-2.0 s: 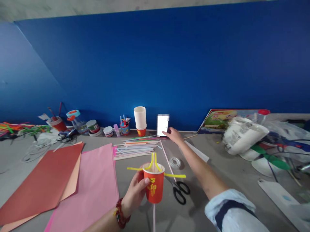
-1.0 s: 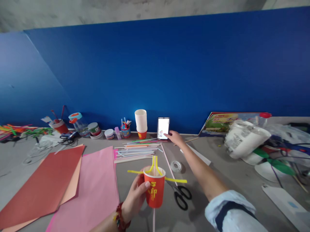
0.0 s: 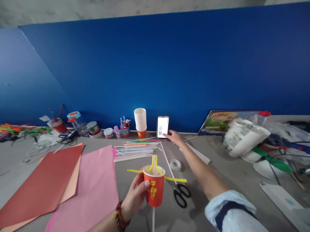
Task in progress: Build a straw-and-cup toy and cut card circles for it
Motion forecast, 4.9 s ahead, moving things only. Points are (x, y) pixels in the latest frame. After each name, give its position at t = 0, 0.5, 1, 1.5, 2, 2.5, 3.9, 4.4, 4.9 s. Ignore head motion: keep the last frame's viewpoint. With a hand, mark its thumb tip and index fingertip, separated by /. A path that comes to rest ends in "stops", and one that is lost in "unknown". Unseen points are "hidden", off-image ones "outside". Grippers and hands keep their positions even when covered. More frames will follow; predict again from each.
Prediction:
red paper cup toy with straws: (154, 186) (154, 186) (154, 184) (160, 194) (153, 180) (153, 178) (156, 165) (159, 161) (159, 161)
black-handled scissors: (179, 191) (179, 191) (179, 191) (178, 190) (178, 190) (183, 186) stops
left hand: (148, 180)/(151, 168) (149, 180)/(151, 169) (148, 179)/(150, 167) (154, 192)/(156, 172) (150, 176)/(150, 164) (148, 174)/(151, 167) (157, 170)/(153, 165) (151, 170)/(149, 165) (76, 190)/(70, 177)
right hand: (165, 135)/(166, 133) (166, 134)/(166, 132) (169, 176)/(164, 167) (167, 193)/(162, 178) (172, 194)/(168, 180) (158, 190)/(156, 177) (174, 175)/(166, 173) (172, 177)/(166, 173) (169, 185)/(161, 180)

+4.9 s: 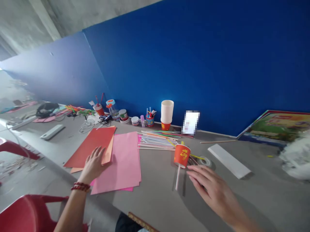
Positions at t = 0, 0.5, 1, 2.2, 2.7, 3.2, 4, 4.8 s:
stack of coloured card sheets: (93, 146) (97, 145) (109, 153) (81, 180) (123, 163) (137, 152) (166, 171) (170, 176)
left hand: (111, 159)/(107, 149) (96, 157)/(97, 155) (103, 152)/(102, 151) (67, 197)/(68, 190) unknown
right hand: (192, 179)/(184, 173) (131, 164)/(129, 167) (121, 154)/(123, 151) (114, 169)/(123, 149) (158, 165)/(157, 156) (166, 161)/(162, 154) (192, 175)/(188, 162) (192, 176)/(187, 180)

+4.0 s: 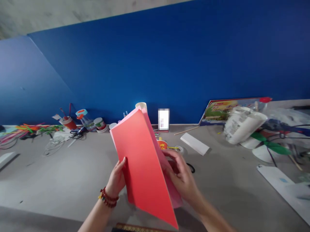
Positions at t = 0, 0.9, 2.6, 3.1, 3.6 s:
stack of coloured card sheets: (144, 168) (149, 171) (148, 166) (142, 168) (139, 171)
white card sheet: hidden hidden hidden (153, 149) (156, 170)
left hand: (127, 159)/(131, 156) (130, 161)/(139, 159) (125, 162)/(139, 159) unknown
right hand: (164, 164)/(160, 153) (165, 164)/(162, 169) (157, 166)/(172, 171) (160, 166)/(170, 173) (159, 160)/(161, 169)

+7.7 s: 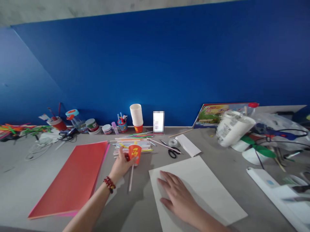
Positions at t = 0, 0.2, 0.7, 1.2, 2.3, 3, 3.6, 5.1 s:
white card sheet: (196, 193) (193, 196) (186, 193) stops
white paper cup: (136, 113) (136, 113) (136, 113) (137, 113) (148, 171) (154, 175) (160, 185) (157, 176)
left hand: (137, 156)/(128, 147) (129, 157)/(121, 149) (161, 200)/(159, 175) (163, 201)/(163, 181) (151, 172)/(150, 151) (150, 165)/(154, 163) (163, 198)/(165, 173) (158, 184)/(156, 161)
right hand: (165, 198)/(157, 181) (161, 196)/(155, 179) (163, 182)/(159, 171) (138, 109)/(137, 108) (151, 160)/(146, 160) (161, 190)/(162, 173) (171, 150)/(169, 151) (174, 187)/(168, 178)

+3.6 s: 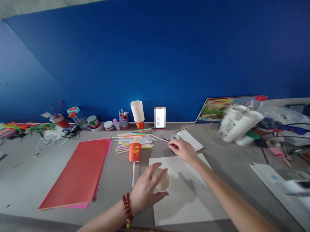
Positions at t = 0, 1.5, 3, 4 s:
white paper cup: (161, 180) (159, 170) stops
left hand: (165, 192)/(166, 168) (159, 179)/(157, 156) (126, 138)/(128, 133) (110, 143)/(108, 146)
right hand: (172, 145)/(170, 147) (175, 181)/(169, 172) (167, 180)/(168, 151) (173, 177)/(166, 164)

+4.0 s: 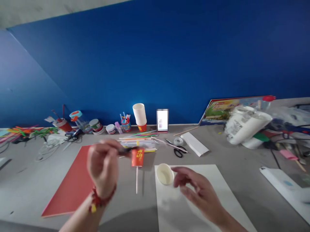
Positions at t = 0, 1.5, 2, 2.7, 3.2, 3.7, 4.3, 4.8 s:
ballpoint pen: (125, 151) outside (205, 220) (233, 201) (224, 197) (198, 189) (179, 182) (182, 183)
left hand: (113, 150)/(111, 153) outside outside (160, 147)/(162, 148) (168, 163)/(169, 151) (165, 187)/(172, 168) (164, 186)/(157, 156) (160, 184)/(157, 159)

